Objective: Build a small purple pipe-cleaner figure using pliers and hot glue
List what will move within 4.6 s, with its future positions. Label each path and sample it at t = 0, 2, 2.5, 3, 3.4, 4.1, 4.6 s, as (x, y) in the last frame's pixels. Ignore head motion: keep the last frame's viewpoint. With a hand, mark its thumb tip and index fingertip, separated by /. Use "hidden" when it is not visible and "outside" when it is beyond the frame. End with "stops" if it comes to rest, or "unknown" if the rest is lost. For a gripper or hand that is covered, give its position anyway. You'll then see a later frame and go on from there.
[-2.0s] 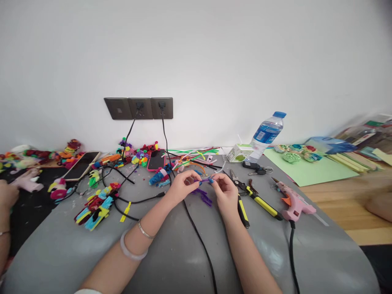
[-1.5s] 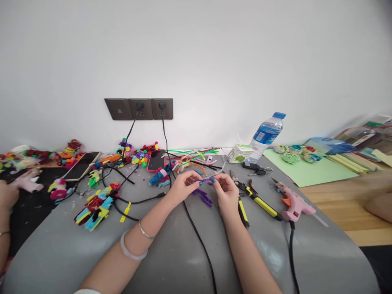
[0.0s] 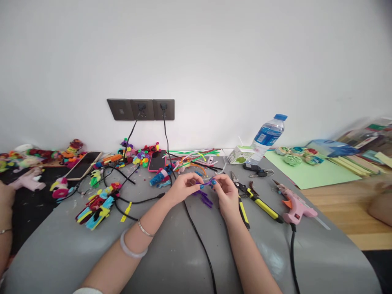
purple pipe-cleaner piece: (206, 184) (207, 179) (207, 179) (196, 170) (186, 161) (183, 166) (182, 166)
left hand: (202, 187)/(203, 185) outside unknown
right hand: (213, 180)/(214, 179) (215, 180)/(215, 179) (215, 181)/(215, 179) (215, 179)/(214, 180) (192, 159)/(193, 160) (186, 160)/(186, 161) (185, 159)/(185, 161)

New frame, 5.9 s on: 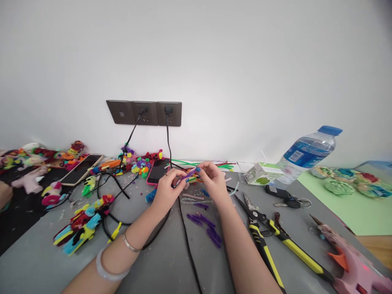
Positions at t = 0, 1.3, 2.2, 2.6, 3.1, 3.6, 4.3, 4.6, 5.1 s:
purple pipe-cleaner piece: (190, 174) (191, 178) (195, 179) (194, 179) (193, 179) (195, 181) (196, 181) (194, 177) (190, 177)
left hand: (183, 180)/(186, 179) (187, 185)/(190, 180) (191, 185)/(192, 186) (194, 187)/(192, 180) (191, 184)/(191, 179) (191, 186)/(189, 183) (188, 185)/(189, 185) (186, 181)/(186, 181) (183, 178)/(183, 180)
right hand: (197, 169)/(198, 170) (199, 172)/(197, 173) (199, 172)/(197, 173) (201, 170)/(202, 173) (201, 169)/(202, 177) (203, 169)/(205, 179) (201, 169)/(206, 181) (201, 169)/(200, 175) (197, 173)/(198, 172)

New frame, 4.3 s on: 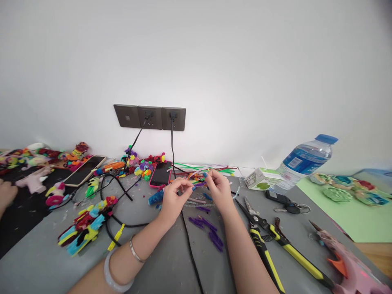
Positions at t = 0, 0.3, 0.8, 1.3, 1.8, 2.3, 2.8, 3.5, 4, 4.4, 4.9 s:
purple pipe-cleaner piece: (199, 185) (197, 180) (193, 180) (191, 183) (190, 182) (190, 180) (188, 179) (185, 178) (186, 178) (187, 181) (191, 188)
left hand: (191, 188)/(192, 188) (190, 184)/(189, 184) (187, 180)/(186, 183) (192, 186)/(191, 182) (190, 184)/(189, 182) (191, 181)/(188, 178) (188, 178)/(185, 180) (189, 179)/(187, 179) (189, 179)/(189, 179) (191, 181)/(189, 181) (198, 191)/(198, 189)
right hand: (204, 173)/(209, 184) (205, 173)/(203, 179) (201, 177)/(201, 175) (198, 179)/(200, 180) (200, 179)/(200, 177) (199, 180)/(199, 180) (198, 181)/(198, 180) (197, 182)/(196, 183) (197, 184)/(196, 183) (199, 182)/(197, 182) (197, 185)/(196, 187)

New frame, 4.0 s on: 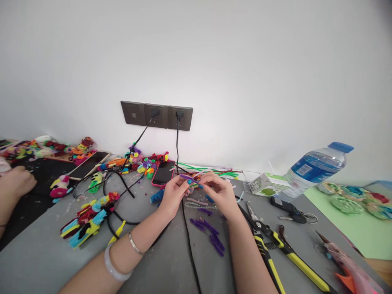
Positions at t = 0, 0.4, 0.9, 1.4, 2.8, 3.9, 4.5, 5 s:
purple pipe-cleaner piece: (189, 179) (190, 181) (194, 188) (197, 190) (199, 183) (198, 184) (198, 183) (197, 187)
left hand: (193, 180)/(192, 179) (195, 182)/(193, 181) (202, 192)/(201, 190) (202, 195)/(203, 198) (196, 187)/(199, 193) (196, 188)/(198, 194) (193, 187)/(195, 185) (193, 189)/(197, 187)
right hand: (201, 185)/(199, 184) (203, 183)/(201, 183) (201, 186)/(199, 189) (199, 191)/(188, 184) (199, 183)/(197, 185) (200, 182)/(198, 187) (202, 180)/(200, 185) (198, 184)/(201, 189)

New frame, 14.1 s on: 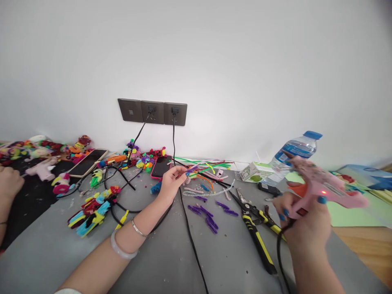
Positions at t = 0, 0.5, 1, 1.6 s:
pink hot glue gun: (320, 184) (326, 222) (330, 246) (333, 251)

